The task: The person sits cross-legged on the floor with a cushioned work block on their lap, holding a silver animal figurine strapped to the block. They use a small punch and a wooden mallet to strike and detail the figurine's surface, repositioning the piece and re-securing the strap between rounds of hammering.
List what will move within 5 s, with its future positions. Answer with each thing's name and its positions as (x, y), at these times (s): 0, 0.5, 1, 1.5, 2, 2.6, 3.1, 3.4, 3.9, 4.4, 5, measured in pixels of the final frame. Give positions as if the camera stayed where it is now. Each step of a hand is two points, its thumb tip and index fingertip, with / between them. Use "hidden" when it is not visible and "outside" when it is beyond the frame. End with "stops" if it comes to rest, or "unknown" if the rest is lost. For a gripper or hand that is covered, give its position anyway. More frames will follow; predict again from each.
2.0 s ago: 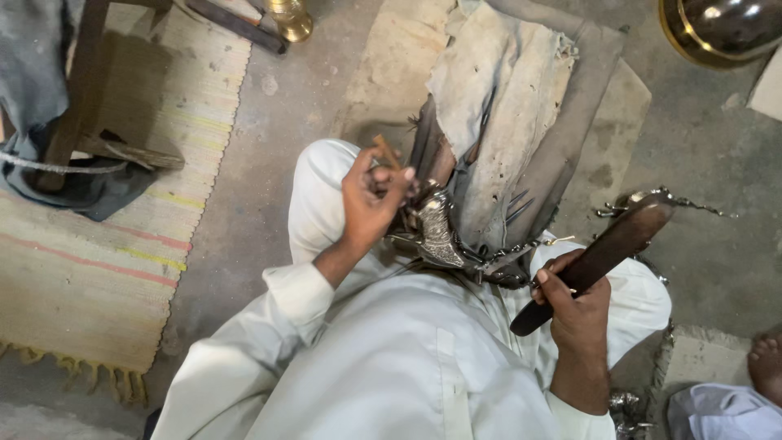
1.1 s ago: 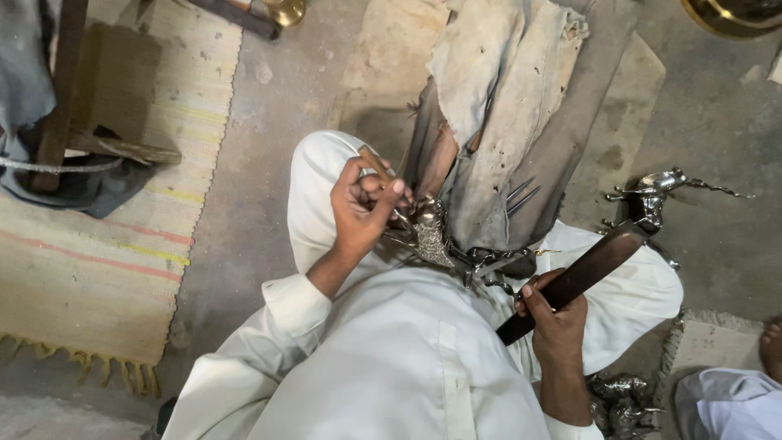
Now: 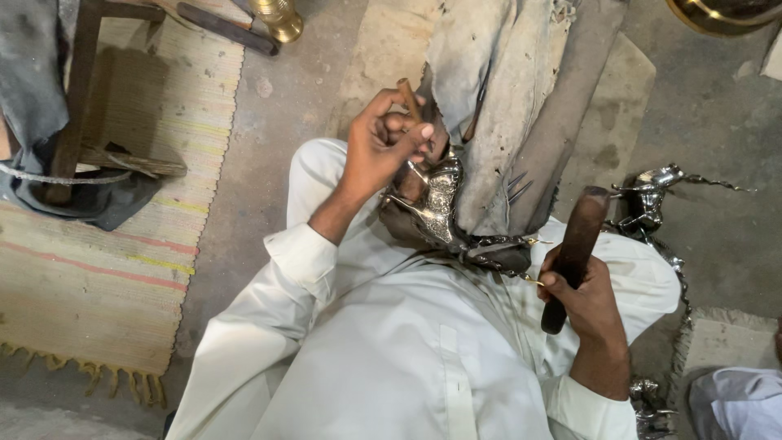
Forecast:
small brown punch: (412, 104) (485, 167) (488, 172) (488, 172) (490, 174) (493, 177) (501, 166) (501, 170) (500, 170) (501, 169) (499, 148)
dark wooden mallet stick: (574, 258) (573, 230) (583, 203) (597, 196) (592, 207) (635, 213) (575, 202) (612, 201) (584, 202) (619, 202) (571, 197)
left hand: (427, 128)/(420, 100) (476, 187)/(487, 157) (475, 186)/(480, 165) (473, 184)/(482, 161) (477, 189)/(491, 162) (476, 185)/(498, 166) (482, 184)/(496, 155) (479, 181)/(500, 154) (478, 180)/(496, 155) (478, 183)/(501, 154) (486, 171)/(493, 140)
right hand: (543, 275)/(546, 268) (544, 246)/(550, 223) (575, 215)/(593, 193) (587, 215)/(607, 189) (584, 212)/(604, 199) (597, 212)/(628, 195) (550, 219)/(567, 207) (573, 206)/(598, 195) (570, 213)/(592, 208) (580, 213)/(616, 194) (551, 224)/(566, 212)

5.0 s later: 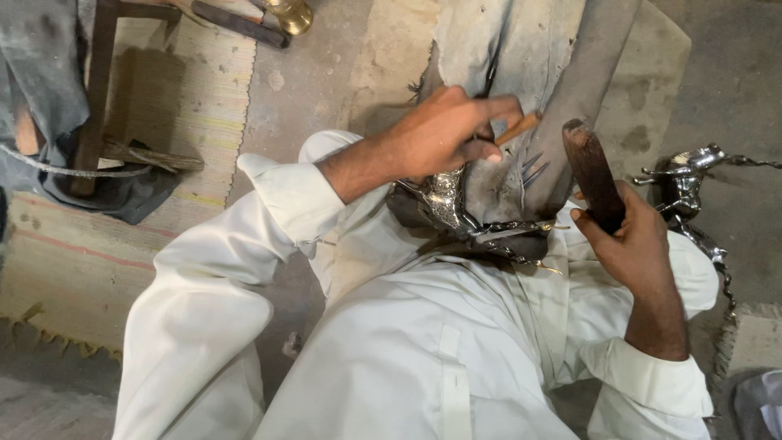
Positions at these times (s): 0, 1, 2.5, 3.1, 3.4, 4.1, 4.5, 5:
small brown punch: (514, 131) (515, 140) (511, 137) (512, 137) (514, 138) (517, 145) (518, 145) (507, 95)
dark wooden mallet stick: (596, 183) (610, 168) (600, 160) (595, 167) (614, 158) (627, 167) (600, 175) (579, 187)
left hand: (501, 155)/(508, 122) (492, 163)/(509, 130) (489, 164)/(505, 127) (492, 164)/(508, 130) (492, 166)/(509, 135) (489, 171)/(512, 143) (488, 172)/(518, 143) (495, 126)/(512, 96)
right hand: (574, 213)/(591, 199) (589, 183)/(607, 170) (591, 178)/(610, 169) (589, 186)/(603, 170) (582, 176)/(604, 164) (585, 176)/(607, 166) (582, 187)/(602, 180) (573, 211)/(589, 195)

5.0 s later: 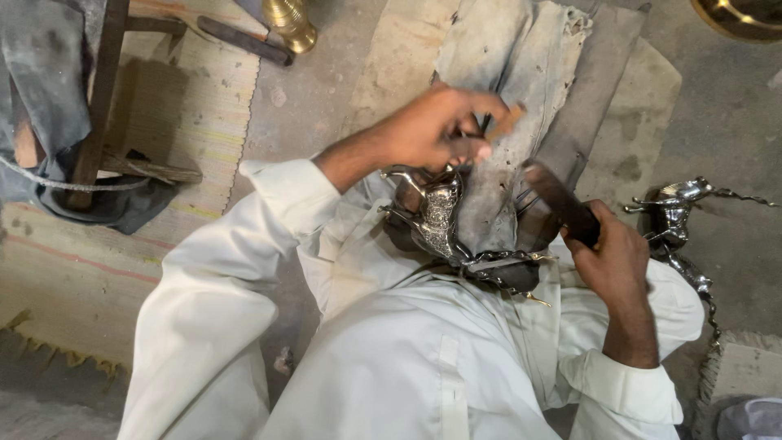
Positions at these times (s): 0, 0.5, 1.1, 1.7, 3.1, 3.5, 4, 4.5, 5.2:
small brown punch: (503, 125) (490, 155) (464, 153) (472, 150) (468, 156) (471, 161) (474, 161) (473, 163) (475, 169)
dark wooden mallet stick: (572, 211) (561, 195) (587, 152) (616, 119) (614, 105) (619, 107) (626, 112) (624, 118) (634, 133)
left hand: (491, 154)/(509, 126) (482, 186)/(496, 143) (469, 179)/(459, 140) (477, 175)/(465, 141) (474, 178)/(455, 154) (480, 178)/(458, 156) (484, 180)/(465, 156) (481, 182)/(464, 161) (478, 189)/(470, 159)
right hand: (565, 235)/(581, 220) (542, 228)/(549, 214) (562, 167)/(590, 159) (621, 136)/(614, 108) (631, 106)/(607, 82) (636, 129)/(617, 96) (644, 126)/(631, 100) (642, 142)/(627, 106) (646, 156)/(637, 126)

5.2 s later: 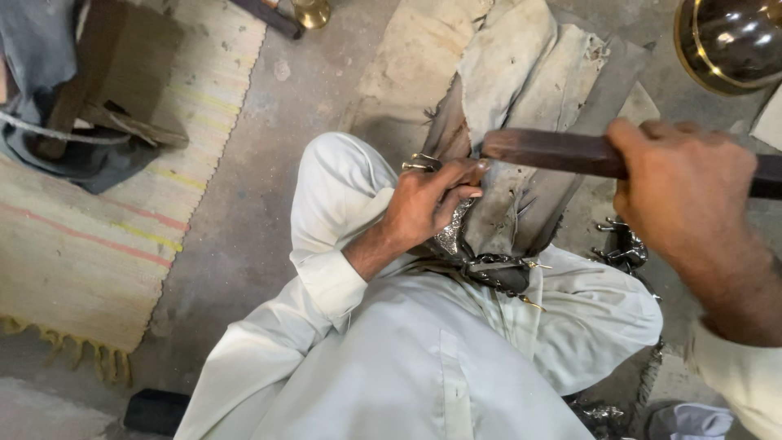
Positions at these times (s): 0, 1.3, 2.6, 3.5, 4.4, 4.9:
small brown punch: (477, 172) (467, 154) (469, 166) (476, 166) (484, 167) (488, 167)
dark wooden mallet stick: (623, 159) (610, 95) (611, 134) (625, 144) (628, 158) (637, 170)
left hand: (476, 192)/(474, 162) (473, 175)/(458, 152) (472, 184)/(469, 155) (459, 185)/(476, 154) (477, 188)/(487, 154) (477, 186)/(488, 154)
right hand: (630, 181)/(627, 153) (600, 118)/(600, 82) (621, 154)/(613, 117) (631, 165)/(632, 136) (609, 167)/(618, 141) (627, 192)/(635, 165)

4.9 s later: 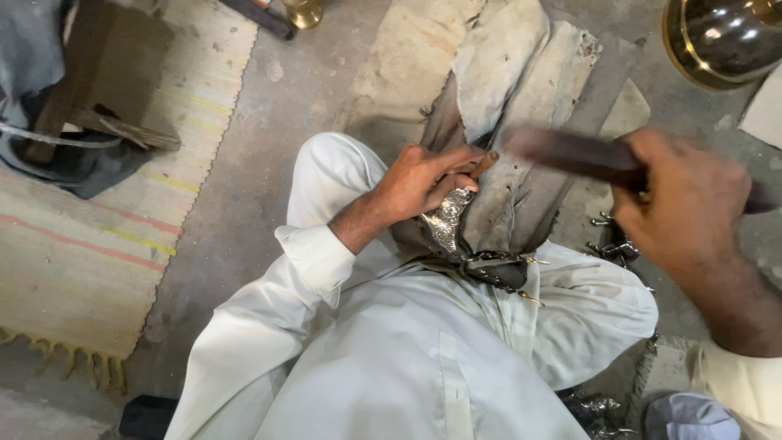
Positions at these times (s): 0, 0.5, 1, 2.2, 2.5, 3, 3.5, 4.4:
small brown punch: (483, 165) (487, 168) (489, 170) (490, 166) (501, 153) (498, 159) stops
dark wooden mallet stick: (629, 165) (665, 138) (628, 171) (567, 205) (569, 191) (590, 185) (591, 179) (577, 185)
left hand: (472, 184)/(482, 152) (463, 179)/(488, 152) (472, 183)/(490, 154) (482, 186)/(490, 153) (491, 175)/(501, 142) (486, 181)/(494, 151) (480, 182)/(492, 154) (486, 185)/(496, 157)
right hand: (620, 186)/(627, 159) (615, 159)/(649, 147) (636, 183)/(642, 165) (548, 228)/(570, 213) (551, 216)/(569, 202) (581, 191)/(592, 179) (577, 190)/(594, 176) (561, 206)/(584, 195)

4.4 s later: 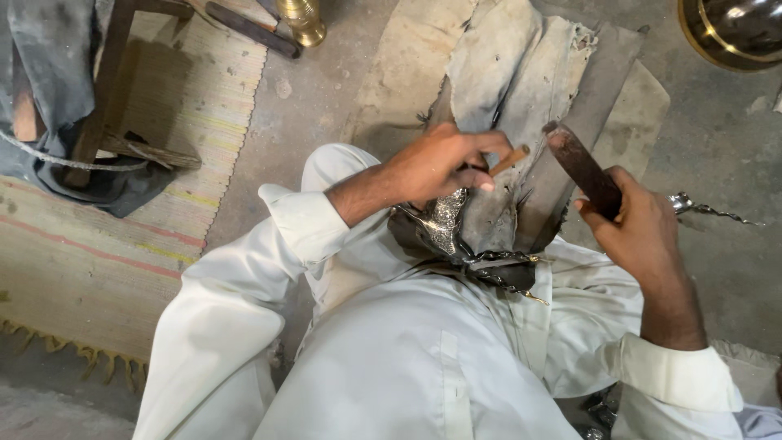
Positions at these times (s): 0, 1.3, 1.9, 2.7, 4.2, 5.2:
small brown punch: (507, 163) (510, 177) (504, 190) (508, 190) (511, 183) (506, 205)
dark wooden mallet stick: (593, 181) (605, 208) (583, 209) (589, 220) (594, 234) (607, 241)
left hand: (493, 186)/(501, 157) (490, 197)/(508, 170) (488, 207)/(506, 180) (490, 202)/(513, 178) (493, 195)/(513, 173) (476, 195)/(508, 191)
right hand: (577, 204)/(601, 192) (601, 219)/(611, 200) (562, 229)/(582, 217) (589, 229)/(601, 218) (590, 243)/(599, 231) (595, 251)/(615, 226)

